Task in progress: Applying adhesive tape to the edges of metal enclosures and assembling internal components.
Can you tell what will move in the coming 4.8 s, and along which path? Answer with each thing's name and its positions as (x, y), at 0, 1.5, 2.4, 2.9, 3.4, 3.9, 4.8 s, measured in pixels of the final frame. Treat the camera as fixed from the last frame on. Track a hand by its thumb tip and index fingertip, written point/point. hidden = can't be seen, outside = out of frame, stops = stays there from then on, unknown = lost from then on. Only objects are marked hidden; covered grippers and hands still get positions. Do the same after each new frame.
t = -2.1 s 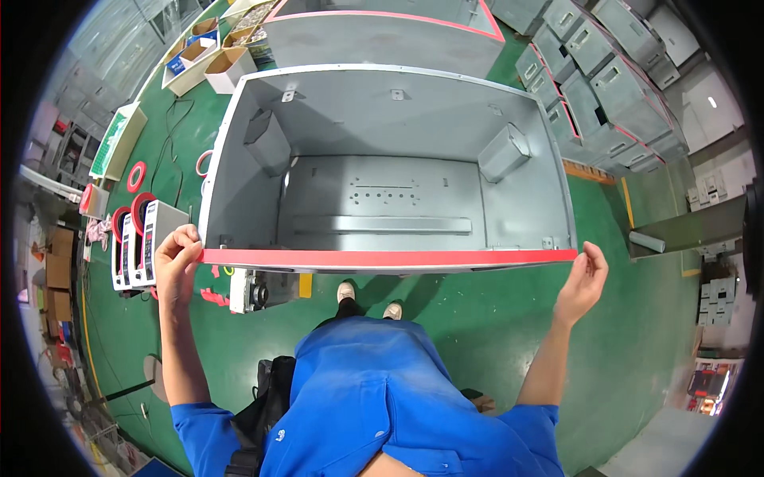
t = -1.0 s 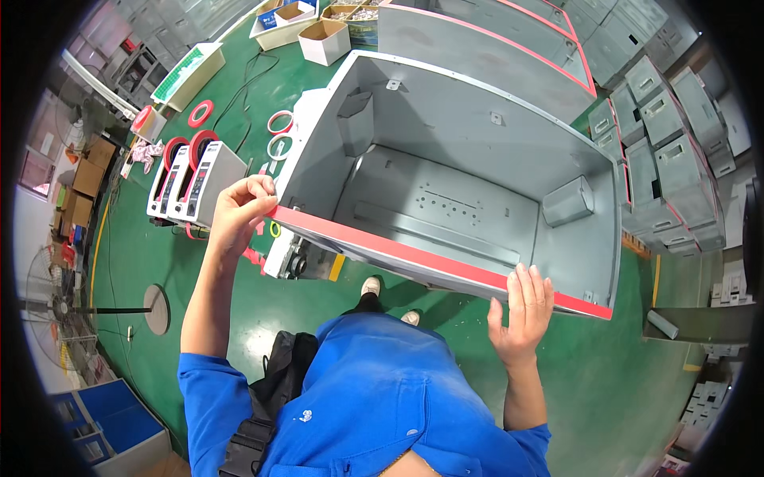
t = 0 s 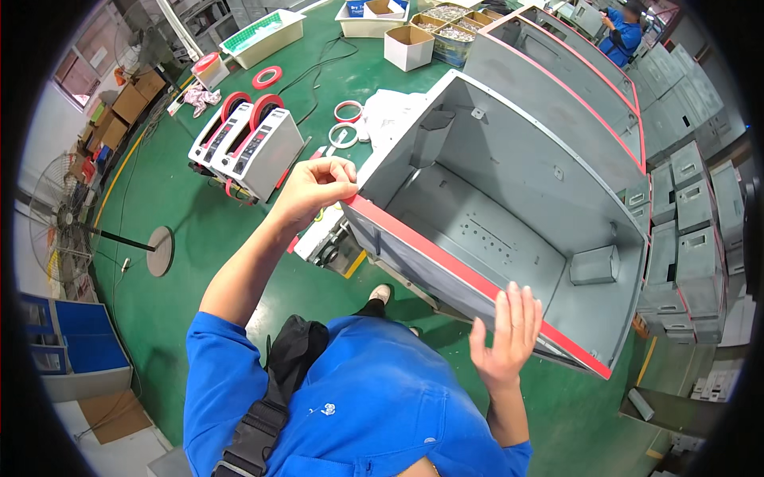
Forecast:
long red tape strip: (461, 270) (447, 261) (456, 261) (469, 274) stops
left hand: (353, 190)/(342, 192) (358, 191)/(348, 195) (368, 179)/(372, 169) (309, 257)/(315, 251) (278, 250)/(285, 246) (199, 191)/(200, 186) (202, 171)/(202, 165)
right hand: (484, 319)/(503, 295) (466, 300)/(480, 271) (477, 294)/(485, 266) (400, 236)/(406, 206) (369, 209)/(375, 181) (336, 212)/(343, 186) (224, 177)/(218, 140)

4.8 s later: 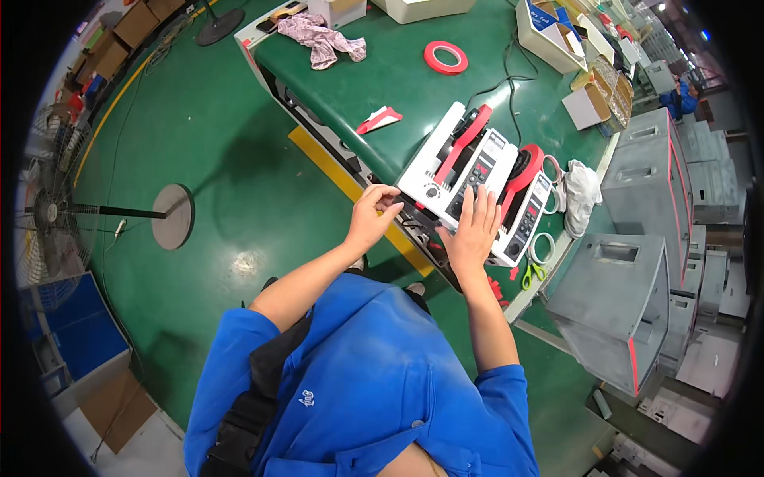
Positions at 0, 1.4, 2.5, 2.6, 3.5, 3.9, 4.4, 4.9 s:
black tape cutter module: hidden hidden (384, 240) (384, 239) (404, 228) stops
left hand: (400, 206)/(397, 194) (394, 203)/(391, 203) (367, 221)/(366, 219) (366, 219)/(366, 217) (392, 189)/(389, 167) (410, 172)/(412, 151) (409, 165)/(415, 145) (407, 139)/(408, 127)
right hand: (444, 229)/(472, 189) (428, 246)/(435, 230) (400, 253)/(405, 243) (400, 253)/(404, 243) (421, 230)/(417, 228) (422, 229)/(418, 230) (427, 227)/(421, 227) (413, 228)/(408, 231)

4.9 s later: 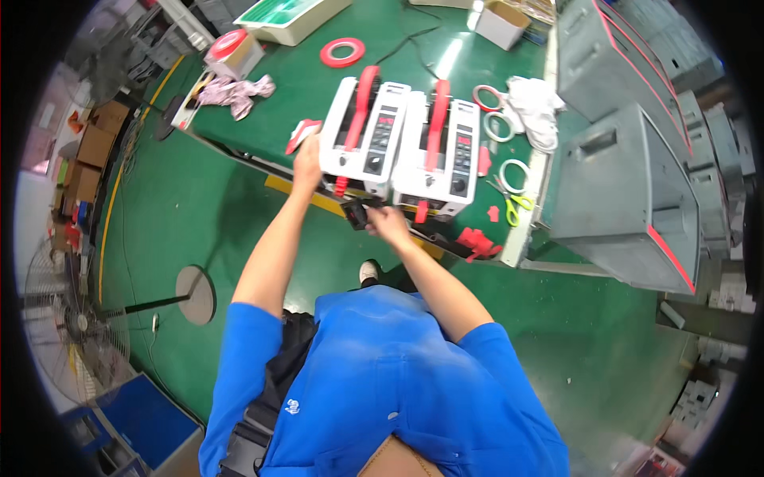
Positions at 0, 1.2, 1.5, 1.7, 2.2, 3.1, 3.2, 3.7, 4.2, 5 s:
yellow-green scissors: (512, 202) (496, 222) (371, 171) (366, 168) (381, 210) (357, 191) (357, 191) (360, 188) (374, 192) (517, 206)
crumpled red tape piece: (341, 186) (336, 189) (340, 192) (346, 192) (344, 200) (356, 202) (356, 202) (357, 202) (333, 213) (487, 205)
left hand: (314, 139)/(315, 129) (341, 193)/(336, 187) (345, 196)/(340, 188) (348, 196)/(344, 188) (341, 211)/(336, 200) (344, 210)/(341, 200) (344, 209)/(341, 200) (343, 210)/(340, 200) (313, 216)/(318, 210) (416, 253)/(419, 245)
right hand: (369, 214)/(369, 219) (490, 224)/(497, 197) (388, 190)/(383, 153) (387, 182)/(375, 149) (376, 220)/(386, 207) (354, 201)/(381, 206) (354, 201)/(381, 205) (358, 200)/(382, 203) (370, 209)/(373, 193) (505, 207)/(517, 199)

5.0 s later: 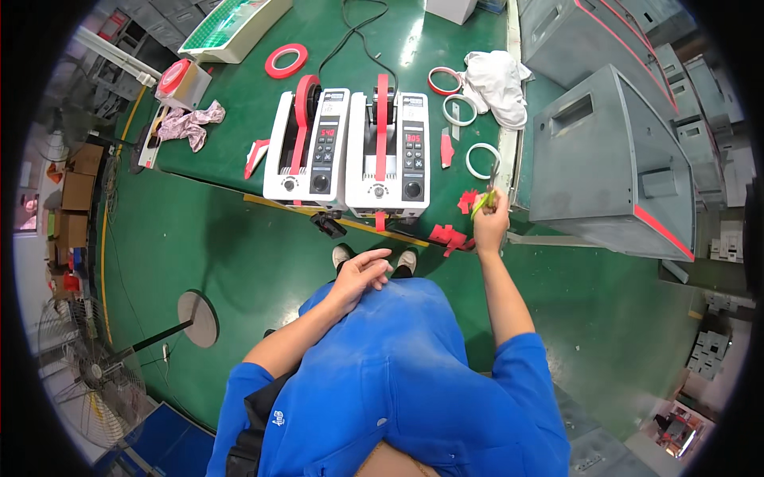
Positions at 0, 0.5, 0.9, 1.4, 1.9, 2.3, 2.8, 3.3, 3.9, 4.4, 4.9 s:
yellow-green scissors: (488, 197) (498, 207) (460, 231) (492, 224) (504, 211) (488, 211) (476, 207) stops
left hand: (384, 264)/(388, 252) (319, 275)/(325, 268) (351, 247)/(358, 241) (306, 213)/(304, 210) (309, 215)/(310, 215) (306, 235)/(307, 234) (280, 227)/(280, 227) (252, 169)/(251, 167) (254, 167)/(256, 162) (262, 169)/(262, 172) (262, 175)/(260, 177)
right hand: (476, 199)/(488, 188) (487, 204)/(499, 202) (456, 242)/(439, 233) (479, 219)/(481, 215) (488, 209)/(501, 214) (480, 213)/(497, 210) (471, 222)/(477, 213) (431, 259)/(433, 251) (409, 277)/(410, 273) (403, 271)/(406, 268) (400, 278)/(405, 275)

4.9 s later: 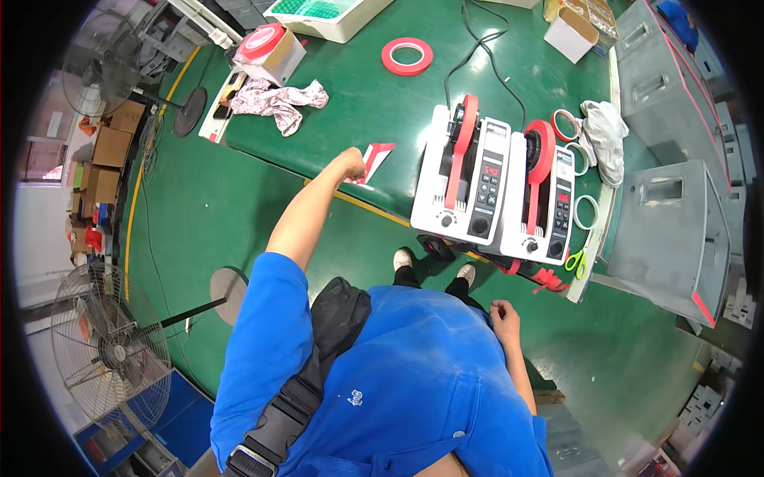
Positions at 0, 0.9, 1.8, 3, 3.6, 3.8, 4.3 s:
left hand: (362, 176)/(360, 177) (359, 174)/(356, 177) (375, 196)/(373, 195) (360, 199)/(361, 199) (363, 171)/(359, 173) (363, 172)/(359, 172) (357, 177)/(359, 171)
right hand: (493, 308)/(496, 304) (495, 306)/(496, 303) (475, 312)/(471, 302) (442, 264)/(444, 247) (466, 292)/(465, 284) (467, 292)/(466, 284) (462, 295)/(463, 292)

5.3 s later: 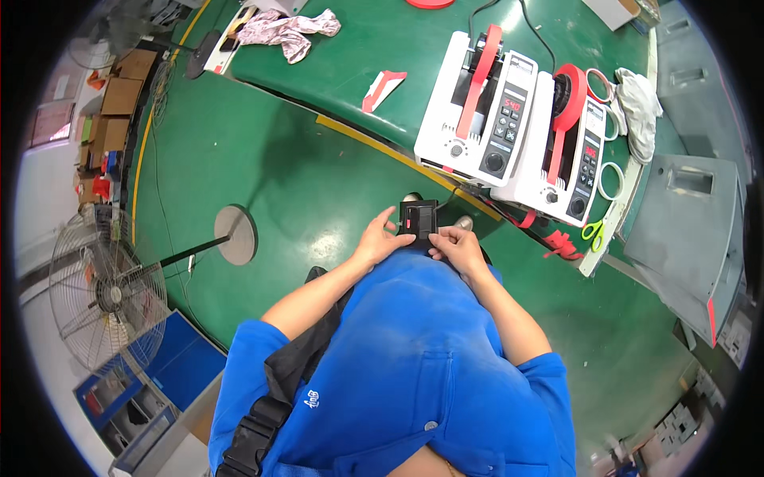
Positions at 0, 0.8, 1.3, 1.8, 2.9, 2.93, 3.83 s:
black tape cutter module: (418, 219) (420, 229) (431, 227) (443, 224) (435, 233) (435, 233) (436, 219)
left hand: (410, 238)/(392, 208) (414, 251)/(393, 218) (428, 257)/(423, 226) (413, 234)/(426, 233) (418, 236)/(418, 223) (417, 236)/(417, 224) (406, 221)/(414, 218)
right hand: (432, 236)/(432, 236) (431, 240)/(432, 236) (428, 236)/(426, 215) (439, 236)/(425, 204) (447, 225)/(445, 210) (447, 224)/(445, 210) (459, 233)/(449, 222)

